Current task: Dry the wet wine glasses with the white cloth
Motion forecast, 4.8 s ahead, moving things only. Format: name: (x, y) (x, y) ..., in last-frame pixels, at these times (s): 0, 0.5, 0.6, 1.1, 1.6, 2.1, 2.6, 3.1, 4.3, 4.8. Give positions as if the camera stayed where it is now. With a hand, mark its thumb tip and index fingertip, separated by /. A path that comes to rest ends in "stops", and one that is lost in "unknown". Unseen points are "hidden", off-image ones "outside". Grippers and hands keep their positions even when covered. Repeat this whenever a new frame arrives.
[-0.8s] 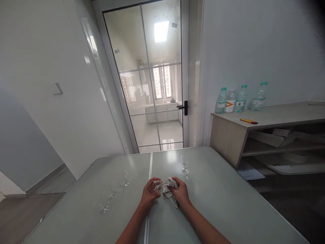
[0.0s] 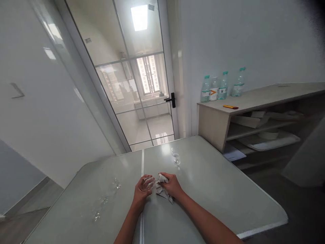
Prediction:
white cloth: (164, 188) (155, 185) (156, 184) (156, 189) (159, 192) (165, 195) (166, 184) (167, 175) (165, 184) (165, 183)
clear wine glass: (150, 183) (149, 184) (150, 183) (148, 184) (149, 185) (145, 184) (148, 183) (168, 166) (176, 165) (176, 165)
left hand: (152, 191)/(148, 177) (152, 191)/(150, 177) (152, 193)/(150, 179) (150, 192)/(151, 180) (150, 191)/(151, 180) (144, 183)/(141, 174) (152, 186)/(147, 174) (146, 181)/(142, 172) (123, 181)/(111, 176) (122, 182)/(117, 178)
right hand: (160, 183)/(157, 177) (157, 189)/(153, 184) (158, 191)/(155, 189) (156, 192)/(157, 191) (154, 190)/(156, 193) (165, 192)/(155, 187) (160, 199)/(151, 192) (171, 186)/(168, 176) (169, 186)/(168, 188) (166, 184)/(161, 182)

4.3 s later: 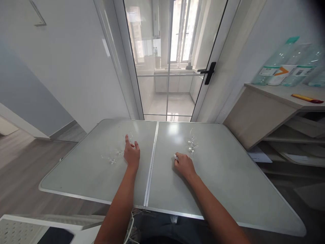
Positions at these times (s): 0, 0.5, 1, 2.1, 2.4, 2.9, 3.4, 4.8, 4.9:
white cloth: (176, 157) (177, 157) (169, 157) (173, 150) (171, 155) (173, 155) (171, 158) (174, 157) (174, 159)
clear wine glass: (132, 140) (130, 142) (139, 141) (165, 152) (165, 155) (170, 154) (168, 155) (170, 154) (170, 156)
left hand: (137, 142)/(127, 136) (136, 143)/(132, 139) (144, 144)/(140, 140) (165, 158)/(165, 147) (166, 160)/(167, 150) (167, 158)/(170, 148) (167, 159)/(161, 157) (169, 160)/(170, 154) (169, 160)/(171, 158)
right hand: (179, 160)/(177, 161) (178, 158)/(173, 155) (178, 153)/(176, 152) (178, 153)/(177, 154) (173, 165)/(172, 152) (176, 162)/(174, 145) (176, 163)/(173, 146) (179, 159)/(176, 142) (178, 160)/(174, 145)

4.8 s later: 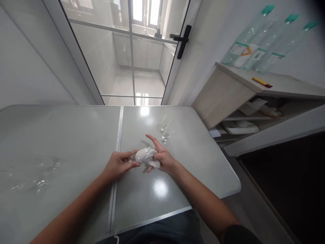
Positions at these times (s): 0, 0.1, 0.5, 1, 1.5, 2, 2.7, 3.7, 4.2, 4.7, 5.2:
white cloth: (146, 157) (146, 161) (149, 157) (149, 158) (147, 162) (148, 158) (150, 144) (143, 147) (153, 153) (144, 153) (147, 156)
clear wine glass: (141, 156) (141, 159) (144, 156) (145, 158) (143, 162) (144, 158) (142, 155) (138, 152) (146, 159) (141, 151) (142, 146)
left hand: (139, 162)/(141, 152) (139, 163)/(142, 157) (140, 162)/(141, 151) (141, 164)/(142, 153) (141, 167)/(143, 159) (143, 166)/(143, 153) (135, 159)/(138, 151) (132, 157)/(135, 154) (138, 164)/(141, 158) (140, 161)/(140, 169) (136, 157)/(134, 154)
right hand: (152, 160)/(148, 136) (151, 162)/(145, 142) (155, 162)/(147, 139) (155, 161)/(147, 142) (154, 166)/(143, 152) (155, 163)/(147, 142) (157, 155)/(148, 148) (144, 166)/(133, 156) (153, 147)/(147, 149) (145, 158)/(142, 148) (145, 156)/(144, 156)

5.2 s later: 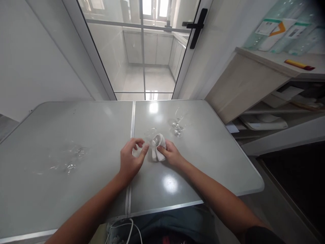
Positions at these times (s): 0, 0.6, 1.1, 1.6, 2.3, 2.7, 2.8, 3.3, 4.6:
white cloth: (158, 148) (157, 155) (157, 151) (164, 138) (158, 144) (161, 143) (159, 151) (153, 154) hidden
clear wine glass: (153, 138) (145, 143) (144, 141) (141, 146) (154, 157) (146, 143) (145, 141) (149, 137) (166, 120)
left hand: (148, 148)/(146, 145) (148, 149)/(147, 138) (148, 148)/(145, 136) (150, 155)/(140, 138) (156, 164)/(156, 151) (152, 151)/(145, 137) (150, 149)/(142, 134) (152, 147)/(142, 130) (130, 137)/(134, 135)
right hand: (156, 147)/(155, 147) (153, 152)/(153, 156) (154, 148)/(153, 151) (166, 135)/(162, 138) (157, 147)/(156, 145) (166, 147)/(159, 144) (164, 151)/(155, 146) (159, 158)/(150, 147) (161, 137)/(164, 127)

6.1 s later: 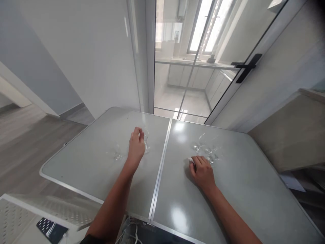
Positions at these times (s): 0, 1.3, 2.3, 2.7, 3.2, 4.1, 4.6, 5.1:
white cloth: (191, 161) (198, 162) (199, 172) (198, 167) (199, 167) (198, 171) (198, 165) (197, 172)
clear wine glass: (144, 140) (187, 159) (193, 169) (190, 163) (192, 164) (190, 165) (189, 165) (188, 168)
left hand: (143, 131)/(145, 133) (184, 163)/(185, 152) (189, 171)/(188, 163) (188, 170)/(188, 160) (188, 170)/(187, 160) (185, 168)/(187, 160) (185, 170)/(188, 162) (187, 167)/(186, 169)
right hand: (192, 162)/(191, 163) (204, 160)/(203, 162) (205, 171)/(196, 158) (209, 159)/(201, 148) (207, 160)/(197, 153) (205, 166)/(195, 151) (198, 167)/(195, 150) (197, 177)/(191, 158)

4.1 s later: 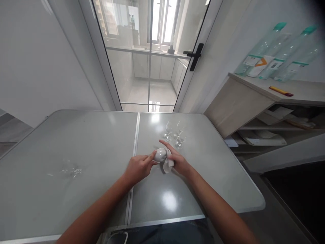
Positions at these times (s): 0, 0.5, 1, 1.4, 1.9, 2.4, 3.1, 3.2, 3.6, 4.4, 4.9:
white cloth: (165, 159) (164, 154) (164, 161) (166, 153) (166, 152) (163, 163) (164, 161) (162, 152) (155, 152) (157, 153) (153, 161)
clear wine glass: (159, 156) (158, 156) (158, 160) (160, 157) (160, 153) (157, 164) (156, 163) (154, 157) (153, 154) (156, 156) (150, 157)
left hand: (154, 161)/(156, 152) (155, 162)/(157, 154) (156, 159)/(156, 160) (158, 163)/(158, 156) (155, 160)/(155, 152) (155, 163)/(143, 166) (151, 161)/(140, 165) (151, 158)/(138, 163) (151, 158)/(139, 165) (153, 156)/(147, 165) (150, 167)/(148, 173)
right hand: (170, 153)/(161, 142) (164, 156)/(161, 141) (164, 166)/(158, 149) (166, 154)/(162, 143) (165, 156)/(163, 143) (162, 167)/(158, 152) (163, 163)/(163, 152) (172, 152)/(164, 149) (164, 148)/(161, 147) (166, 152)/(159, 147) (155, 154)/(153, 158)

